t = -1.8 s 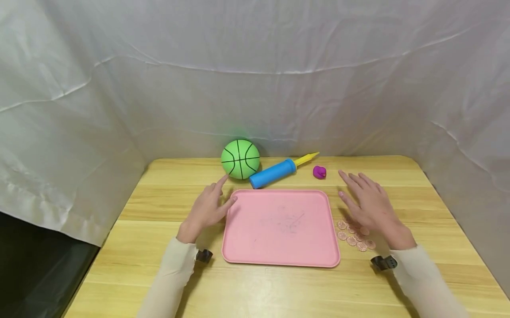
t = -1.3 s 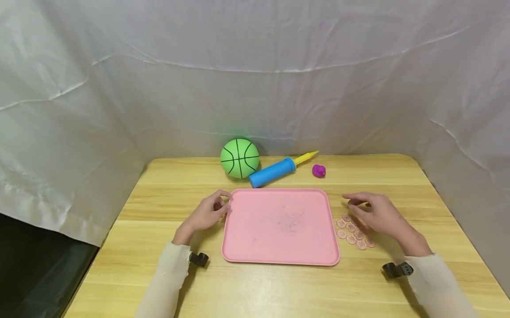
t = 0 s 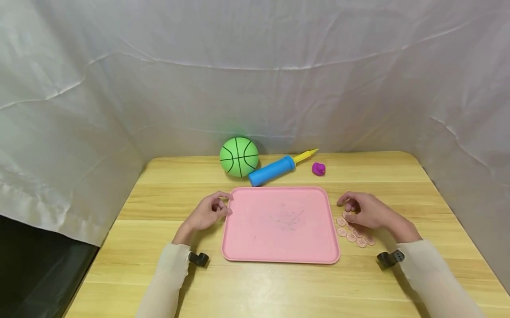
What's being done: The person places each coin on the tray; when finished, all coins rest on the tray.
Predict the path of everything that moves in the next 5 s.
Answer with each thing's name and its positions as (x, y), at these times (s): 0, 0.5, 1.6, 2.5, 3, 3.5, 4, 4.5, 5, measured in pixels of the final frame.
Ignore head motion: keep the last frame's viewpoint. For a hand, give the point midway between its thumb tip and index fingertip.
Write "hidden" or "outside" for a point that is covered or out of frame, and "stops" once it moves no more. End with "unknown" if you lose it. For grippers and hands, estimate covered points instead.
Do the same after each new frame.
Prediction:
pink button-like coin: (347, 215) (347, 214) (341, 209) (310, 203) (287, 200) (269, 198) (254, 207) stops
right hand: (343, 212) (347, 214) (344, 206) (312, 201) (291, 198) (272, 195) (257, 206) (255, 204) (264, 199)

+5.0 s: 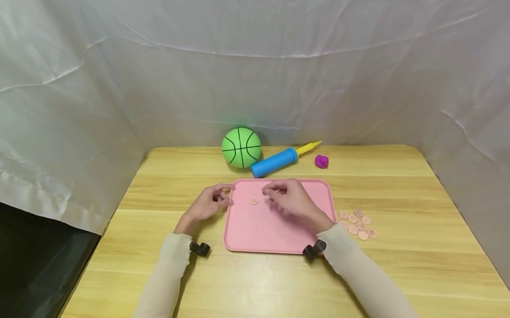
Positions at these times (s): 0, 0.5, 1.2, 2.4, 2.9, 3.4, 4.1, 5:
right hand: (266, 191) (305, 184) (352, 192) (356, 209) (353, 208) stops

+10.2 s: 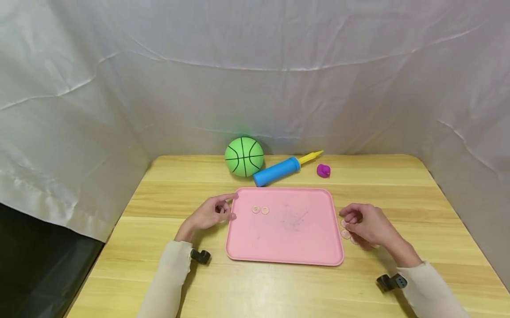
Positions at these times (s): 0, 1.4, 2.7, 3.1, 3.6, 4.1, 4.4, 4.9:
pink button-like coin: (345, 223) (342, 221) (313, 216) (294, 212) (278, 208) (273, 209) stops
right hand: (343, 221) (340, 220) (315, 213) (297, 211) (282, 206) (278, 205) (282, 204) (295, 210)

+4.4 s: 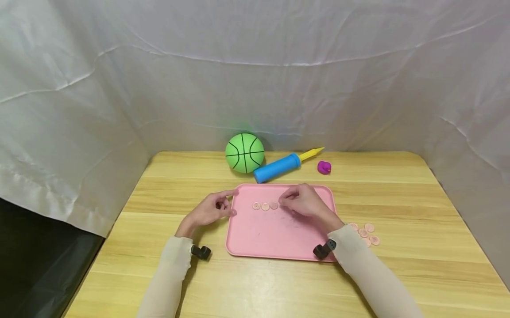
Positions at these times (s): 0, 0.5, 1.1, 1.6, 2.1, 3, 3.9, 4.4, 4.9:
right hand: (282, 201) (295, 207) (320, 221) (352, 215) (366, 218) (364, 221) (362, 221) (363, 224) (363, 220)

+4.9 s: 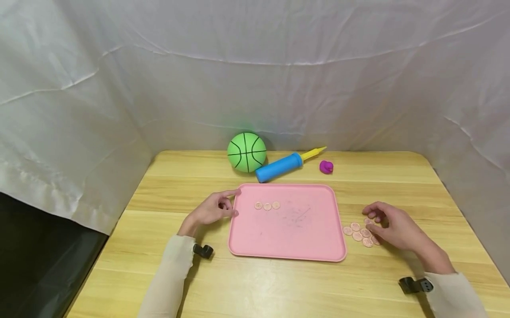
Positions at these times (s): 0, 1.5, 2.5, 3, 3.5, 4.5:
pink button-like coin: (370, 223) (332, 213) (289, 202) (285, 205) stops
right hand: (365, 219) (332, 213) (291, 201) (287, 202) (293, 201) (331, 204)

